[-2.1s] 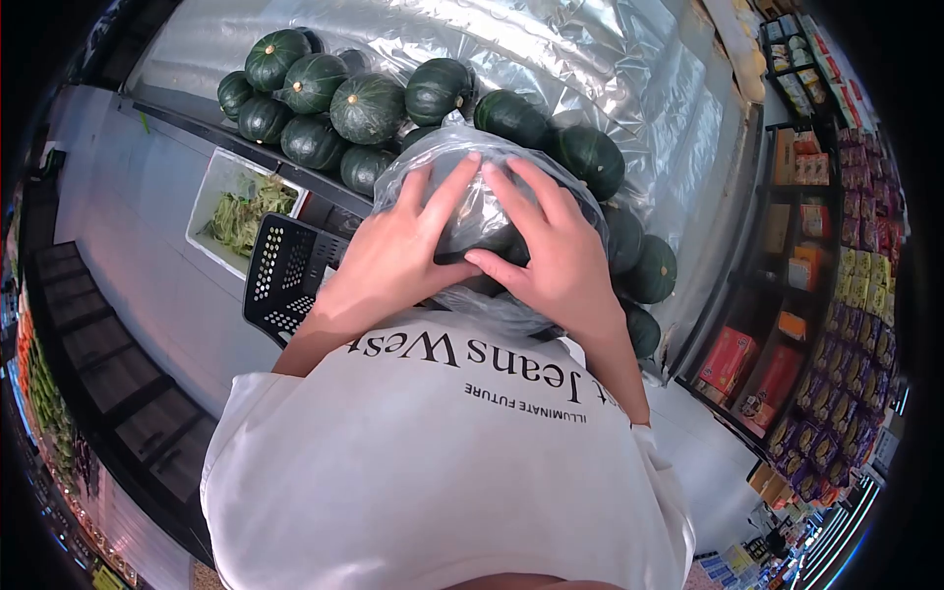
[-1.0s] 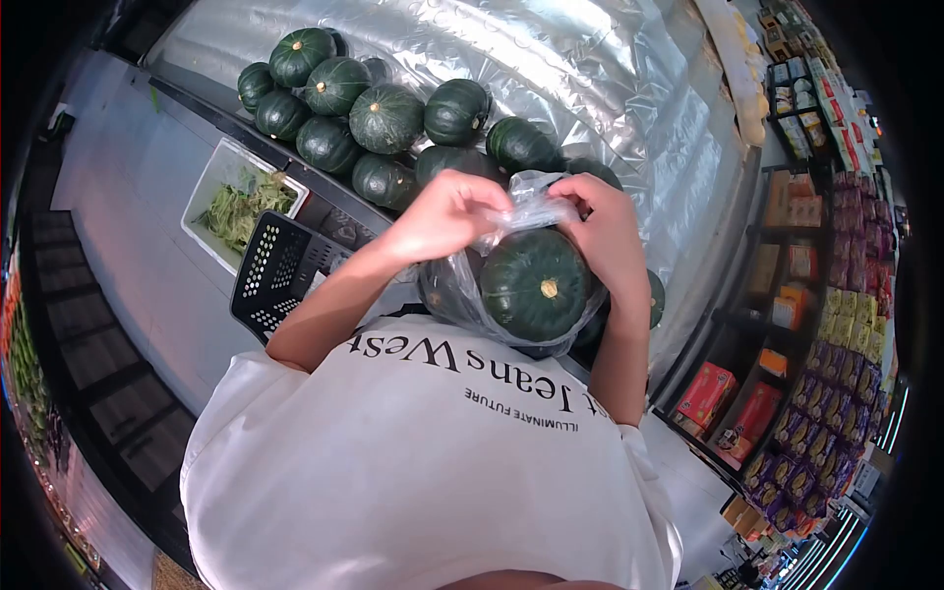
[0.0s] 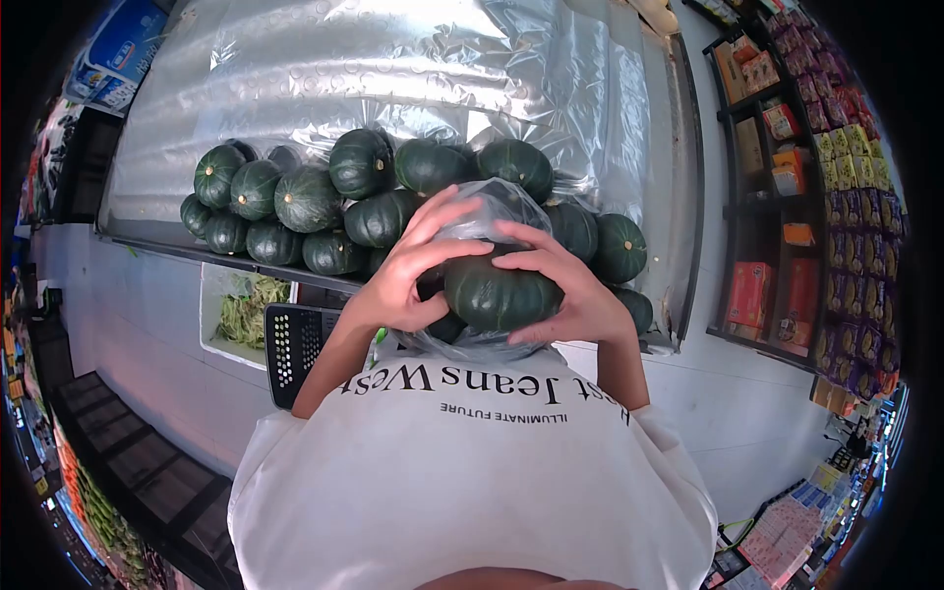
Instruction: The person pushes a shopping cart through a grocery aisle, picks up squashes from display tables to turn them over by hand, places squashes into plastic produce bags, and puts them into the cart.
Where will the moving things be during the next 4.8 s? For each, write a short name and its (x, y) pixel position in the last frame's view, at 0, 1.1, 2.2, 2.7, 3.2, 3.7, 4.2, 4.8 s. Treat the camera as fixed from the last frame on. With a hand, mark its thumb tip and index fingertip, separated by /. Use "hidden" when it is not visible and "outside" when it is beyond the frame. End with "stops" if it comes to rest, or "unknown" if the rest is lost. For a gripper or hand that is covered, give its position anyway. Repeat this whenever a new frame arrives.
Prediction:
clear plastic produce bag: (487, 243) (503, 291) stops
dark green striped squash: (501, 288) (503, 199) (508, 183) (512, 176) (507, 189) (502, 195) (504, 207) (615, 154)
left hand: (450, 288)/(488, 248) (454, 184)/(463, 144) (468, 193)/(461, 172) (447, 184)/(461, 174) (433, 185)/(464, 175) (443, 195)/(464, 174) (477, 218)/(465, 160) (607, 195)/(625, 118)
right hand: (513, 337)/(496, 266) (496, 260)/(563, 163) (504, 228)/(541, 159) (524, 217)/(531, 172) (540, 230)/(539, 163) (524, 247)/(541, 160) (523, 266)/(559, 157) (610, 189)/(637, 112)

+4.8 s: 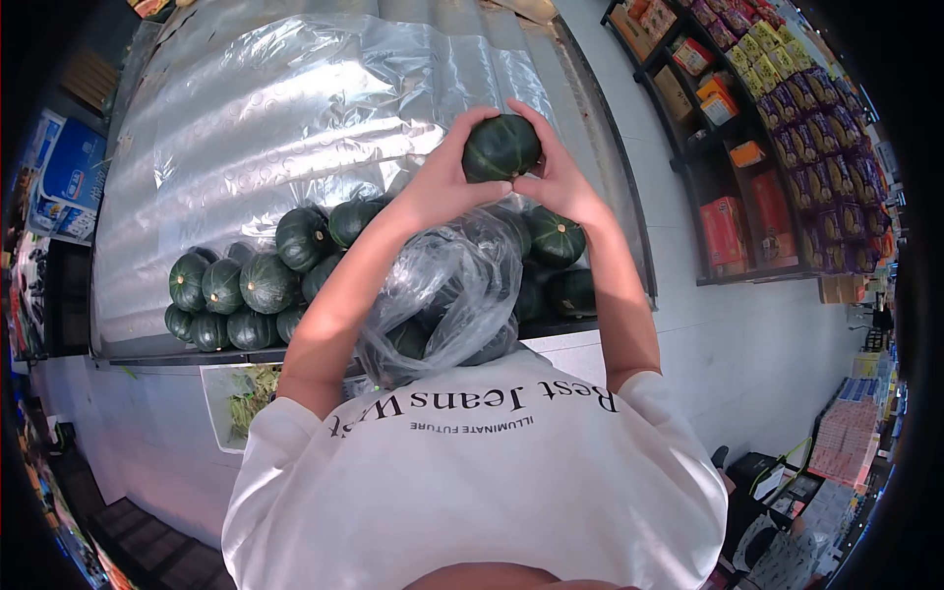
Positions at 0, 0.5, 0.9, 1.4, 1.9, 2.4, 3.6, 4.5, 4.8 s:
dark green striped squash: (501, 150) (511, 176) (511, 177) (536, 169) (546, 173) (549, 176) stops
left hand: (506, 189)/(498, 116) (504, 204)/(513, 146) (503, 205)/(509, 145) (506, 202)/(512, 153) (518, 213)/(525, 165) (523, 227)/(529, 179) (535, 244)/(541, 195) (469, 262)/(490, 233) (426, 319)/(419, 298)
right hand: (509, 183)/(509, 106) (514, 204)/(513, 147) (514, 203)/(515, 153) (540, 172)/(541, 159) (556, 166)/(550, 175) (561, 166)/(552, 174) (565, 165)/(568, 164) (515, 261)/(515, 249) (457, 337)/(442, 330)

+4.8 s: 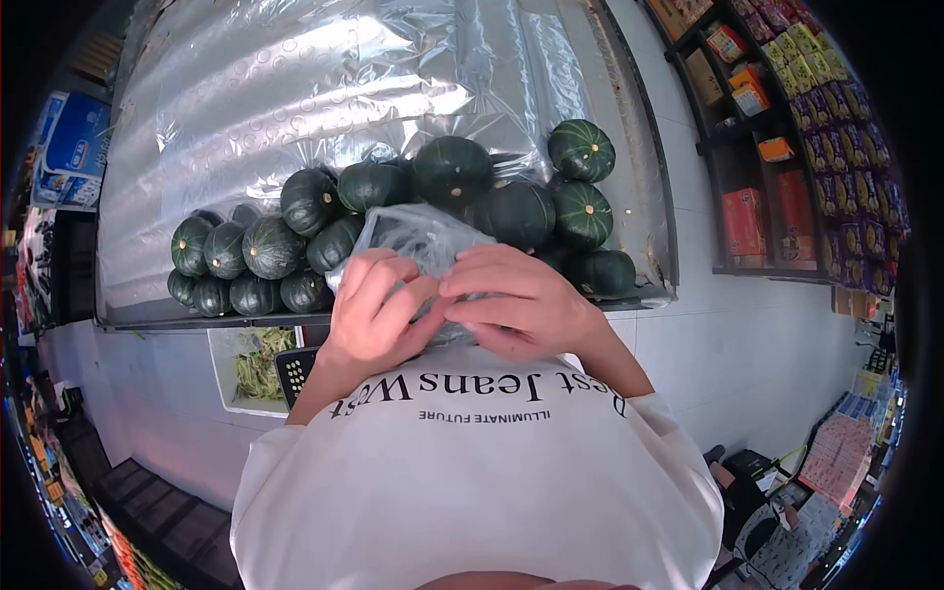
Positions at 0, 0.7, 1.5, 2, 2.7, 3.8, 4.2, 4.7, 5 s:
clear plastic produce bag: (417, 263) (410, 266) (385, 292) (389, 297) (386, 285) stops
dark green striped squash: hidden hidden (387, 337) (381, 338) (332, 238) (349, 215) (354, 224) stops
left hand: (438, 296)/(431, 276) (361, 287)/(362, 281) (397, 371)/(363, 318) (398, 371)/(362, 316) (268, 240)/(333, 202) (295, 255)/(311, 187) (283, 250)/(312, 177) (287, 248)/(313, 179) (292, 244)/(315, 180)
right hand: (471, 319)/(454, 313) (467, 297)/(468, 288) (421, 352)/(374, 313) (415, 359)/(364, 308) (336, 274)/(333, 185) (371, 253)/(361, 169) (380, 242)/(368, 161) (374, 245)/(363, 167) (374, 248)/(370, 161)

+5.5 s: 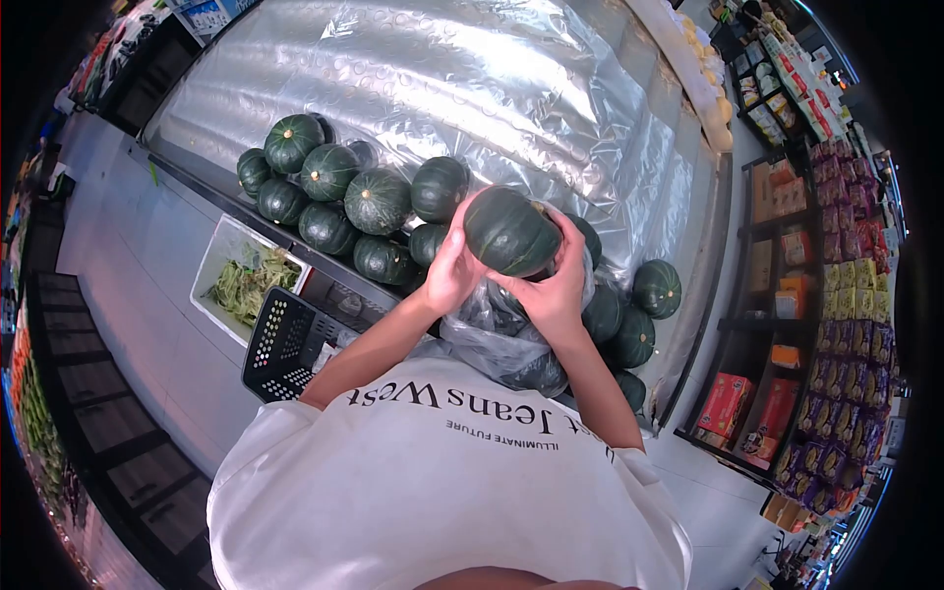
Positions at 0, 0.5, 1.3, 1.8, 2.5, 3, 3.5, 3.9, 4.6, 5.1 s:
clear plastic produce bag: (509, 317) (509, 317) (509, 317) (509, 317) (509, 317) (509, 317) (509, 317) (519, 292) (549, 328) (544, 336)
dark green striped squash: (510, 232) (537, 235) (481, 176) (388, 130) (395, 142) (393, 142) (378, 140) stops
left hand: (453, 227)/(490, 190) (495, 251)/(504, 191) (453, 201)/(438, 140) (370, 122)/(364, 101) (401, 145)/(375, 113) (398, 151)/(361, 117) (420, 219)/(407, 191) (512, 335)/(515, 319) (528, 383)/(532, 335) (540, 406)/(538, 348)
right hand: (494, 272)/(551, 210) (555, 244)/(583, 206) (463, 210)/(514, 141) (368, 165)/(393, 93) (395, 164)/(390, 105) (397, 163)/(393, 103) (512, 268)/(503, 235) (539, 355)/(540, 336) (565, 389)/(584, 380) (546, 406)/(561, 353)

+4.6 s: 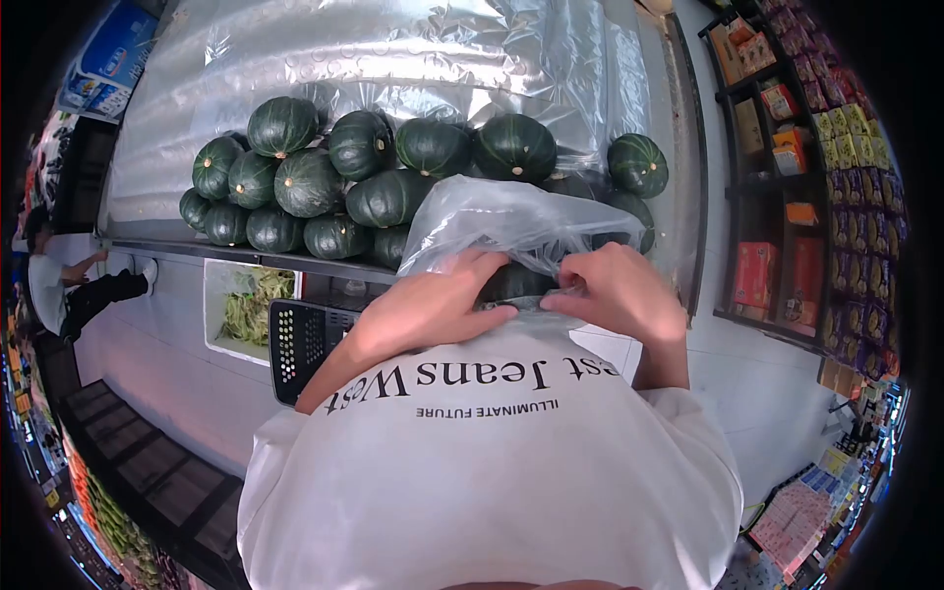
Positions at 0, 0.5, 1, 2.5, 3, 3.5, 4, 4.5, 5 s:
clear plastic produce bag: (516, 243) (520, 253) (514, 250) (489, 162) stops
dark green round squash: (519, 283) (531, 292) (530, 297) (457, 126) (475, 126) (472, 132) (462, 165) (486, 164) (487, 165)
left hand: (509, 312)/(500, 257) (534, 332)/(515, 269) (537, 318)/(510, 269) (411, 121)/(438, 105) (452, 145)/(454, 109) (407, 116)/(443, 102) (396, 145)/(444, 135) (504, 216)/(432, 100) (511, 224)/(432, 112)
right hand: (557, 306)/(577, 289) (548, 329)/(546, 266) (554, 337)/(537, 273) (468, 108)/(494, 64) (535, 116)/(505, 93) (506, 140)/(507, 93) (469, 191)/(509, 91) (545, 143)/(509, 104) (528, 181)/(540, 120)

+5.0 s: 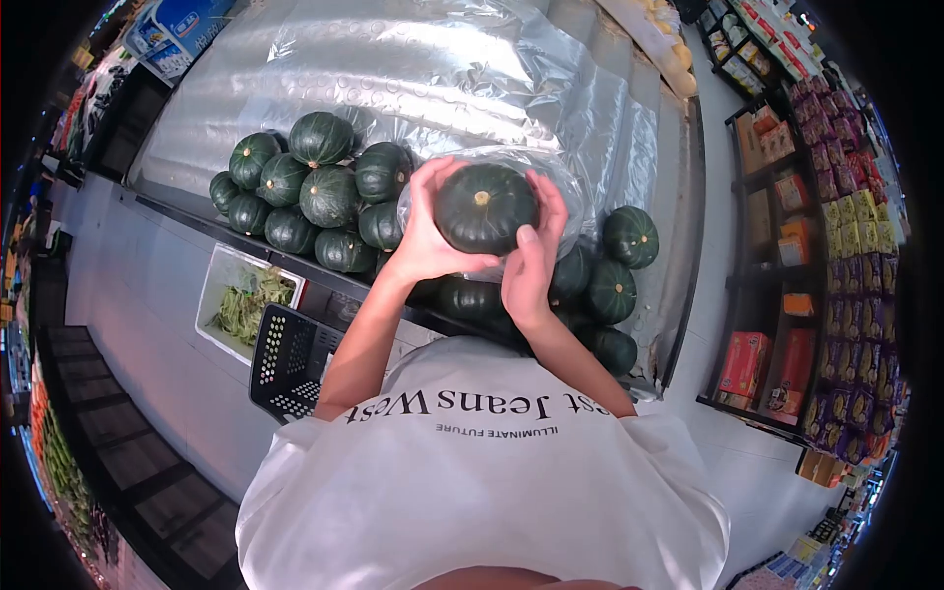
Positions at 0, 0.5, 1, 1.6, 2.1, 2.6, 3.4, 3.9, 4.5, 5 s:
dark green round squash: (485, 209) (488, 209) (487, 209) (484, 211) (484, 216) (493, 208) (468, 199) (519, 181) (564, 194) (539, 207)
left hand: (498, 266)/(449, 156) (495, 262)/(467, 167) (495, 264)/(460, 171) (495, 264)/(460, 172) (498, 271)/(456, 186) (483, 251)/(438, 153) (483, 268)/(489, 223) (508, 270)/(500, 158) (433, 170)/(449, 125) (438, 167)/(494, 153)
right hand: (517, 227)/(539, 177) (501, 240)/(505, 225) (690, 253)/(715, 254) (506, 240)/(511, 190) (541, 225)/(562, 186) (572, 214)/(520, 186) (532, 207)/(531, 151) (585, 187)/(530, 153) (627, 201)/(582, 149) (601, 228)/(563, 174)

